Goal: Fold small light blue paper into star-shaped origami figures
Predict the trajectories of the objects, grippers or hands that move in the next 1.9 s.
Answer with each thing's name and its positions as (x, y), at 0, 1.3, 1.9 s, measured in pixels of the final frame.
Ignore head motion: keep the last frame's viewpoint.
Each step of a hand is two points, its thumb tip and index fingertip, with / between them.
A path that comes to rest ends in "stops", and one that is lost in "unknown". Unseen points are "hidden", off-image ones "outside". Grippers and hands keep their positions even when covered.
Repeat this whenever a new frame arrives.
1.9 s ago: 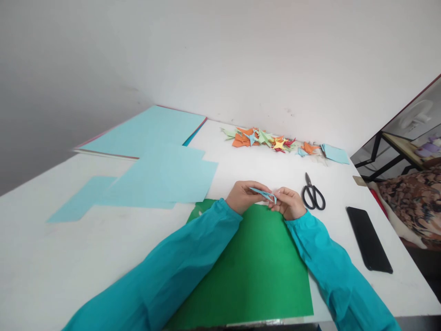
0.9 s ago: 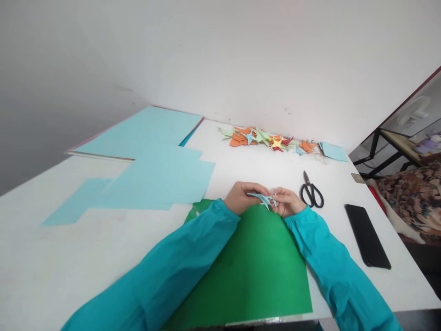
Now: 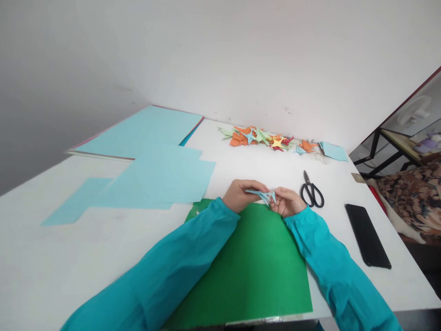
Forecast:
right hand: (274, 191)/(276, 195) (271, 193)/(275, 196) (271, 192)/(272, 186)

